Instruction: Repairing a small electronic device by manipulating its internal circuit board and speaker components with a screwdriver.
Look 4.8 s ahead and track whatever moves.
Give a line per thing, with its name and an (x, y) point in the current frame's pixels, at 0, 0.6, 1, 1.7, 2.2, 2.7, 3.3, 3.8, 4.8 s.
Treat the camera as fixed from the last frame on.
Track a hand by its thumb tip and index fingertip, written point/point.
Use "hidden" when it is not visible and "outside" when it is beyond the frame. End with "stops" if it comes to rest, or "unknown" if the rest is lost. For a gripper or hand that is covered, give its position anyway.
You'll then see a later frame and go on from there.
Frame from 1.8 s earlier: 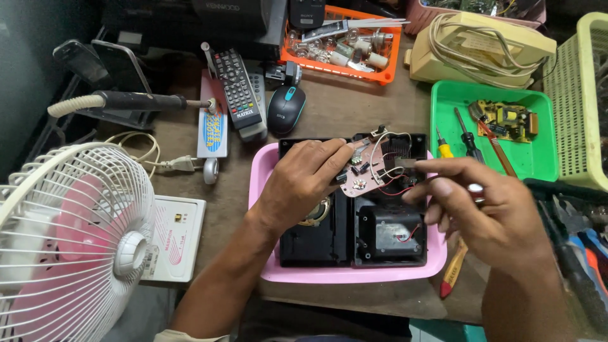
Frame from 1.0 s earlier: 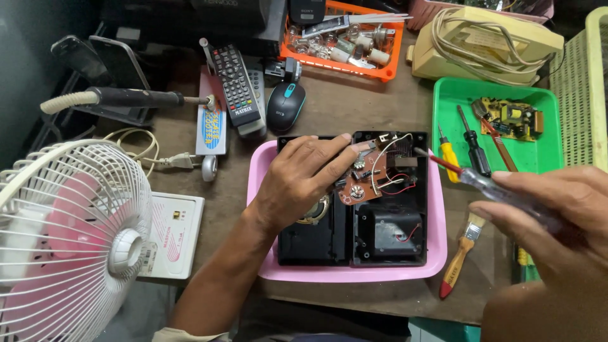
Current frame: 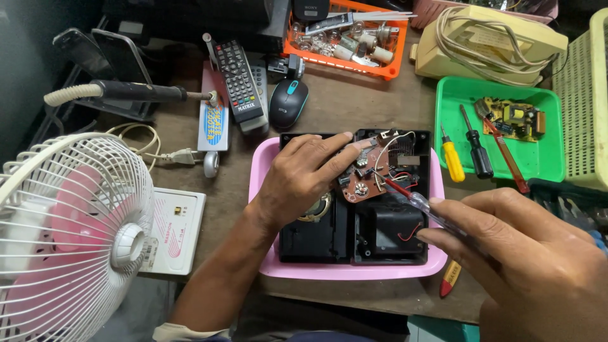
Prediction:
clear-handled screwdriver with red shaft: (430, 208) (402, 208) (399, 206) (443, 199) (426, 192) stops
left hand: (331, 151)/(362, 146) (339, 154)/(363, 146) (343, 153)/(362, 146) (348, 155)/(365, 151) (347, 159)/(367, 153) (346, 159)/(364, 156) (346, 161)/(364, 157) stops
right hand: (440, 241)/(436, 199) (419, 242)/(412, 201) (407, 240)/(408, 201) (443, 224)/(446, 190) (434, 216)/(435, 189) (448, 226)/(436, 194) (445, 226)/(438, 196) stops

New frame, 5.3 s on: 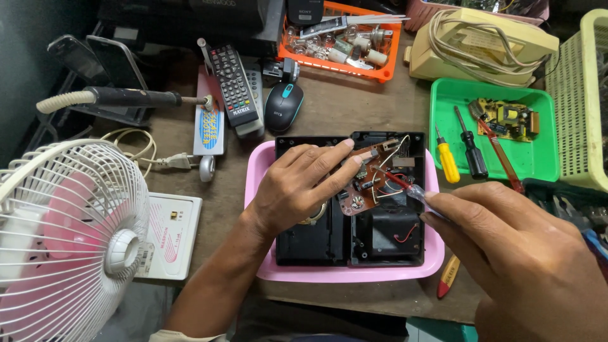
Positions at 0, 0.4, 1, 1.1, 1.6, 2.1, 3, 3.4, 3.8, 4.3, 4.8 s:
circuit board with black tuning wheel: (363, 179) (363, 179) (363, 178) (365, 177) (363, 176) (363, 176) (364, 176) (363, 176) (363, 173) (359, 165) (353, 159)
clear-handled screwdriver with red shaft: (420, 195) (419, 195) (457, 200) (448, 198) (437, 191) (431, 190) (428, 187) (426, 186) (426, 183) (425, 177) (430, 173)
left hand: (338, 166)/(358, 160) (338, 166)/(357, 160) (337, 162)/(357, 158) (338, 163)/(358, 158) (338, 160)/(359, 154) (342, 163)/(358, 155) (336, 159)/(358, 155) (341, 161)/(359, 154) (344, 172)/(352, 155) (343, 179)/(345, 152) (342, 177)/(344, 152)
right hand: (447, 225)/(429, 197) (433, 229)/(430, 193) (469, 221)/(465, 193) (463, 222)/(457, 195) (444, 215)/(443, 183) (442, 218)/(440, 186) (437, 213)/(437, 185) (436, 213)/(435, 186) (437, 210)/(434, 180) (433, 201)/(431, 175) (434, 198)/(433, 170)

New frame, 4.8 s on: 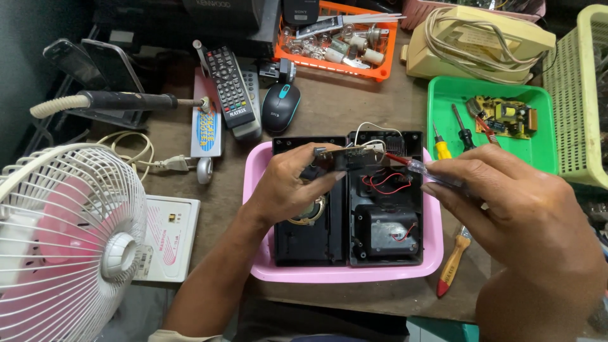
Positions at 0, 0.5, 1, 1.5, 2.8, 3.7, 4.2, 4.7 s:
circuit board with black tuning wheel: (350, 158) (340, 144) (337, 142) (336, 140) (336, 140) (336, 139) (338, 141) (339, 143)
clear-handled screwdriver with red shaft: (427, 171) (434, 179) (394, 193) (396, 191) (390, 191) (395, 186) stops
left hand: (340, 176)/(341, 151) (336, 168)/(335, 159) (333, 165)/(334, 160) (335, 163)/(336, 159) (329, 159)/(336, 157) (333, 158)/(333, 163) stops
right hand: (431, 196)/(429, 168) (430, 197)/(438, 172) (409, 216)/(408, 193) (397, 202)/(399, 195) (391, 203)/(391, 194) (393, 201)/(398, 192) stops

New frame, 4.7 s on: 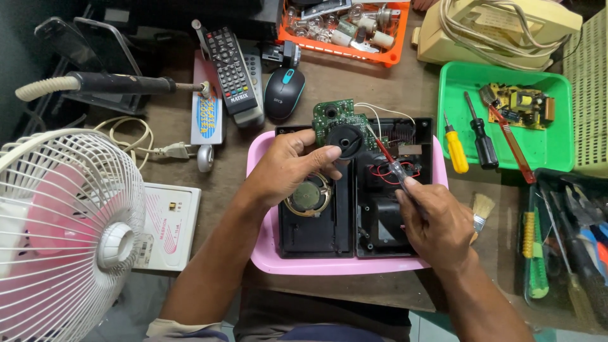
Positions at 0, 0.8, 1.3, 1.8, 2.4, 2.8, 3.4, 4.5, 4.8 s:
clear-handled screwdriver with red shaft: (399, 174) (398, 172) (404, 179) (338, 178) (331, 172) (329, 172) (326, 170) stops
left hand: (338, 151)/(340, 152) (338, 150)/(342, 152) (341, 150)/(340, 155) (337, 150)/(341, 154) (337, 150)/(338, 154) (337, 149)/(332, 158) stops
right hand: (400, 190)/(405, 180) (398, 188)/(401, 176) (403, 197)/(415, 191) (345, 209)/(341, 193) (339, 202)/(330, 181) (333, 203)/(325, 182) (325, 202)/(323, 180) (330, 193)/(323, 175) (330, 195)/(324, 177)

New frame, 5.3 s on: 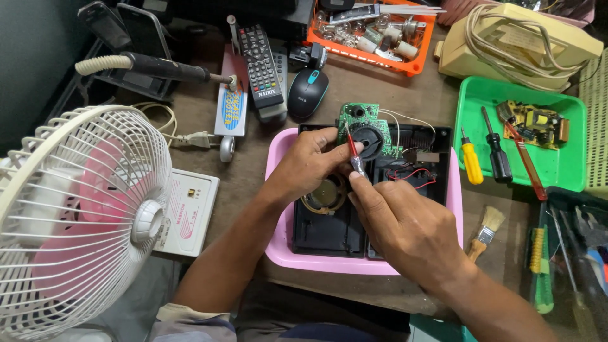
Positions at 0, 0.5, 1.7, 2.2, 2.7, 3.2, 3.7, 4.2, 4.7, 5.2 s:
clear-handled screwdriver with red shaft: (357, 165) (357, 167) (355, 171) (357, 166) (356, 165) (356, 167) (355, 184) (380, 214) (448, 157) (466, 138)
left hand: (361, 144)/(352, 156) (361, 145)/(353, 155) (361, 147)/(349, 159) (362, 147)/(350, 158) (362, 147)/(352, 158) (362, 147)/(354, 157) (362, 147)/(346, 160) (361, 147)/(360, 155) stops
right hand: (356, 195)/(353, 175) (355, 197)/(353, 175) (352, 200)/(354, 181) (354, 196)/(353, 175) (353, 195)/(354, 176) (354, 195)/(354, 176) (354, 221)/(352, 196) (382, 256)/(381, 227) (448, 179)/(449, 151) (467, 156)/(469, 136)

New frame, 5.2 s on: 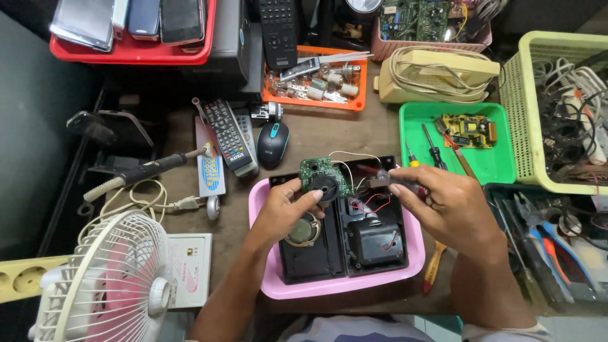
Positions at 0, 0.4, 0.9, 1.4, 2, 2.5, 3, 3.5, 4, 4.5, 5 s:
circuit board with black tuning wheel: (325, 181) (323, 177) (323, 182) (331, 193) (328, 177) (330, 183) (334, 190) (328, 184) (324, 179) stops
clear-handled screwdriver with red shaft: (391, 178) (386, 191) (385, 174) (381, 159) (398, 159) (385, 152) (361, 156) (369, 169) (390, 170) (360, 177) (358, 171)
left hand: (319, 193)/(325, 192) (321, 191)/(324, 189) (321, 196)/(325, 191) (320, 207)/(326, 197) (318, 189)/(323, 185) (321, 195)/(327, 192) (323, 205)/(329, 197) (320, 197)/(327, 191) (319, 194)/(324, 188) stops
right hand: (395, 192)/(394, 176) (389, 206)/(384, 188) (389, 179)/(380, 168) (385, 161)/(378, 150) (403, 164)/(400, 154) (399, 145)/(392, 143) (374, 147)/(369, 144) (376, 171)/(373, 164) (396, 176)/(397, 163) (364, 192)/(362, 176) (365, 182)/(361, 167)

